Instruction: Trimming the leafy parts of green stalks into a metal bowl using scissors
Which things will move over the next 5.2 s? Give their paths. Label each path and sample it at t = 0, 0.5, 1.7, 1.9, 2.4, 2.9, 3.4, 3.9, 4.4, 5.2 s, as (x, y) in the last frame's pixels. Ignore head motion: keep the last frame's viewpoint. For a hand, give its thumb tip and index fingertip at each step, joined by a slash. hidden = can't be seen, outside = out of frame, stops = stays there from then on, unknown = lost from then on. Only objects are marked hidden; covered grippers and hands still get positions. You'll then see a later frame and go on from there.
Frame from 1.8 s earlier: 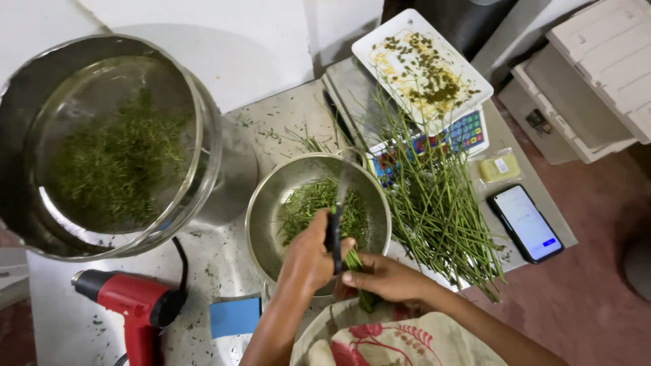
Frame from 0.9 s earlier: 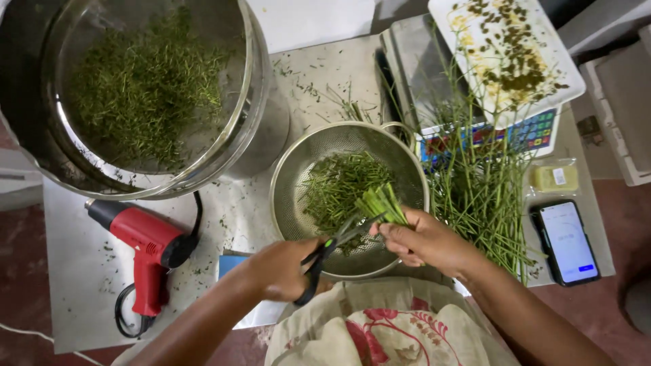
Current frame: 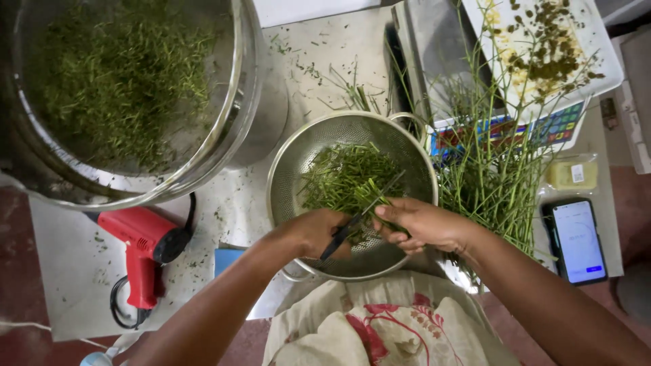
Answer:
black-handled scissors: (357, 219) (355, 211) (351, 208) (351, 206) (352, 201) (349, 210) (344, 227) (370, 237) (375, 254) (331, 198)
bunch of green stalks: (380, 207) (372, 200) (361, 191) (362, 190) (364, 189) (363, 189) (395, 221) (406, 213) (401, 208) (364, 233)
left hand: (353, 256)/(348, 242) (356, 245)/(355, 237) (357, 230)/(358, 227) (356, 228)/(357, 226) (356, 232)/(360, 227) (360, 233)/(356, 238) (367, 245)/(361, 232) (383, 252)/(389, 247) (387, 288)/(393, 268) (354, 228)/(345, 209)
right hand: (378, 210)/(372, 225) (365, 199)/(370, 221) (362, 194)/(373, 203) (360, 194)/(373, 201) (361, 195)/(371, 201) (359, 198)/(367, 198) (408, 186)/(380, 225) (388, 212)/(394, 212) (390, 210)/(399, 188) (363, 244)/(362, 220)

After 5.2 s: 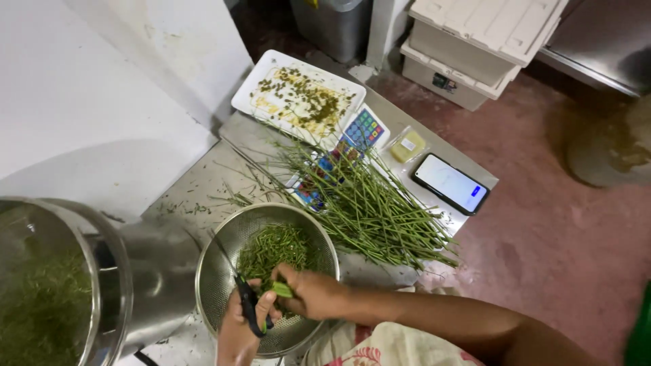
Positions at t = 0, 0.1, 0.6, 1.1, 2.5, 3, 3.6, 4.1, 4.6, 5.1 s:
black-handled scissors: (241, 284) (249, 284) (250, 274) (245, 269) (235, 269) (206, 272) (249, 298) (241, 309) (279, 290) (274, 289)
bunch of green stalks: (283, 291) (283, 296) (287, 299) (284, 282) (280, 273) (268, 279) (296, 264) (292, 245) (284, 261) (282, 256)
left hand: (270, 293)/(262, 284) (282, 288)/(272, 288) (290, 289)/(270, 274) (288, 288)/(266, 261) (270, 278)/(251, 263) (243, 270)/(225, 258) (266, 334)/(258, 295) (266, 343)/(252, 302) (291, 330)/(276, 285) (293, 316)/(278, 283)
right hand: (286, 299)/(275, 283) (284, 307)/(276, 284) (289, 319)/(269, 261) (282, 315)/(274, 244) (282, 288)/(282, 295) (279, 289)/(283, 298) (304, 275)/(309, 280) (297, 257)/(302, 265) (293, 272)/(301, 278) (290, 265)/(293, 270)

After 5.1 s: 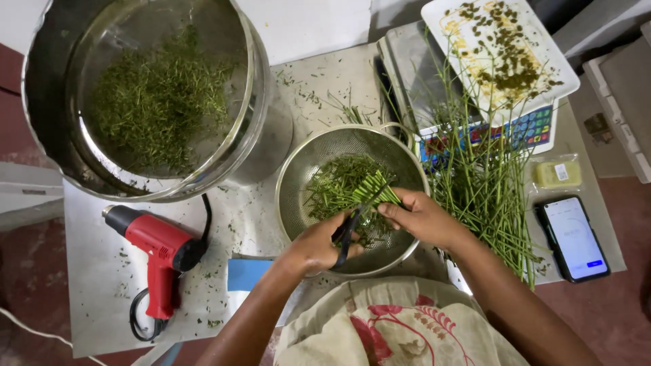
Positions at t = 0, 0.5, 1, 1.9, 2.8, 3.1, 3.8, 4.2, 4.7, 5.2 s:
black-handled scissors: (355, 217) (360, 217) (345, 213) (351, 212) (348, 215) (350, 215) (348, 215) (352, 214) (330, 216) (352, 224)
bunch of green stalks: (379, 193) (378, 188) (358, 187) (364, 191) (361, 197) (361, 195) (361, 195) (361, 198) (362, 186) (365, 203)
left hand: (363, 252)/(357, 213) (368, 249)/(369, 235) (352, 238)/(361, 220) (362, 237)/(366, 231) (359, 234)/(363, 232) (359, 235)/(364, 230) (357, 231)/(362, 230) (360, 233)/(369, 232) (354, 242)/(362, 227) (358, 264)/(350, 222)
right hand: (382, 206)/(381, 213) (382, 195)/(384, 203) (363, 200)/(365, 209) (366, 205)/(374, 211) (364, 208)/(374, 208) (367, 205)/(371, 204) (368, 202)/(375, 203) (370, 209)/(376, 206) (367, 194)/(363, 198) (373, 216)/(367, 214)

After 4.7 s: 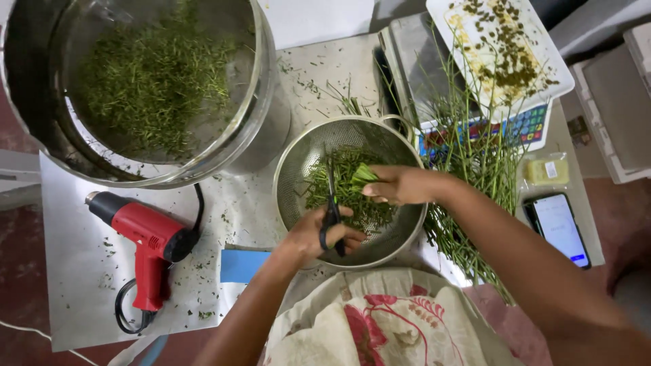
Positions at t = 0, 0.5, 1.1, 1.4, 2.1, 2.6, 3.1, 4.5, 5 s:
black-handled scissors: (332, 206) (354, 215) (351, 216) (355, 216) (354, 209) (354, 208) (351, 209) (351, 205) (349, 211)
bunch of green stalks: (366, 176) (369, 193) (374, 193) (370, 200) (360, 192) (361, 192) (359, 191) (361, 198) (359, 196)
left hand: (356, 233)/(363, 217) (359, 254)/(352, 213) (342, 253)/(340, 237) (348, 251)/(353, 227) (355, 240)/(351, 221) (357, 237)/(349, 221) (353, 229)/(351, 214) (359, 227)/(362, 222) (360, 230)/(358, 233)
right hand: (372, 185)/(367, 188) (377, 206)/(370, 204) (373, 208)/(372, 220) (372, 214)/(373, 226) (362, 206)/(374, 218) (360, 207)/(382, 216) (358, 207)/(378, 213) (357, 206)/(366, 209) (354, 208)/(368, 208)

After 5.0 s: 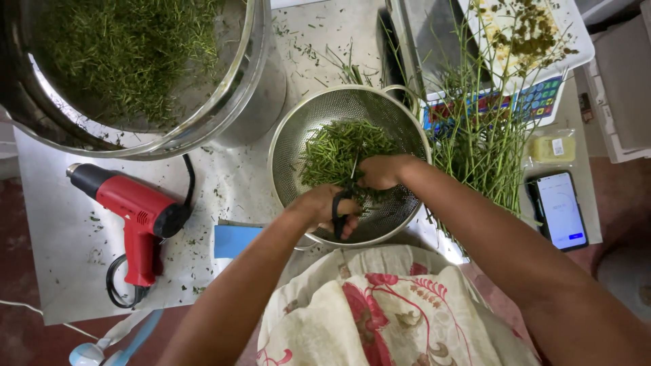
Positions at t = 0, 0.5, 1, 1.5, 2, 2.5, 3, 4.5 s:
black-handled scissors: (349, 188) (331, 181) (326, 179) (333, 161) (345, 152) (361, 161) (348, 154) (335, 136)
bunch of green stalks: (359, 173) (363, 174) (373, 186) (367, 194) (370, 189) (376, 183) (373, 174) (375, 176)
left hand: (360, 208)/(358, 211) (355, 211)/(350, 201) (347, 210)/(337, 189) (352, 194)/(341, 169) (356, 187)/(343, 164) (363, 192)/(343, 173) (358, 188)/(343, 162) (357, 167)/(346, 142)
right hand: (354, 186)/(368, 185) (363, 185)/(360, 188) (374, 187)/(356, 180) (367, 203)/(355, 190) (368, 203)/(348, 188) (373, 173)/(367, 174) (369, 184)/(362, 178) (374, 181)/(364, 177)

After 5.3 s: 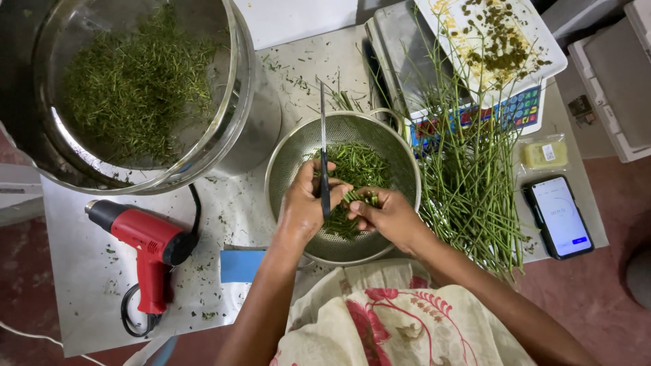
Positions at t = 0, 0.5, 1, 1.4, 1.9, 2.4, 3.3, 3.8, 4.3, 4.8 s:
black-handled scissors: (323, 161) (341, 197) (344, 204) (344, 200) (344, 197) (342, 201) (337, 196) (318, 187) (319, 185) (335, 165)
bunch of green stalks: (362, 199) (381, 182) (379, 185) (369, 184) (362, 185) (362, 183) (366, 186) (358, 189) (359, 186) (359, 192)
left hand: (346, 188)/(335, 167) (349, 233)/(338, 203) (355, 235)/(342, 204) (344, 233)/(347, 214) (344, 227)/(348, 208) (347, 231)/(353, 219) (355, 228)/(352, 218) (335, 217)/(331, 204) (333, 216)/(328, 200) (344, 196)/(333, 178)
right hand: (351, 205)/(349, 204) (376, 189)/(374, 184) (370, 190)/(370, 185) (362, 191)/(357, 190) (358, 191)/(356, 189) (362, 187)/(359, 191) (361, 192)/(356, 185) (354, 181)/(342, 182) (355, 193)/(347, 181) (349, 204)/(343, 203)

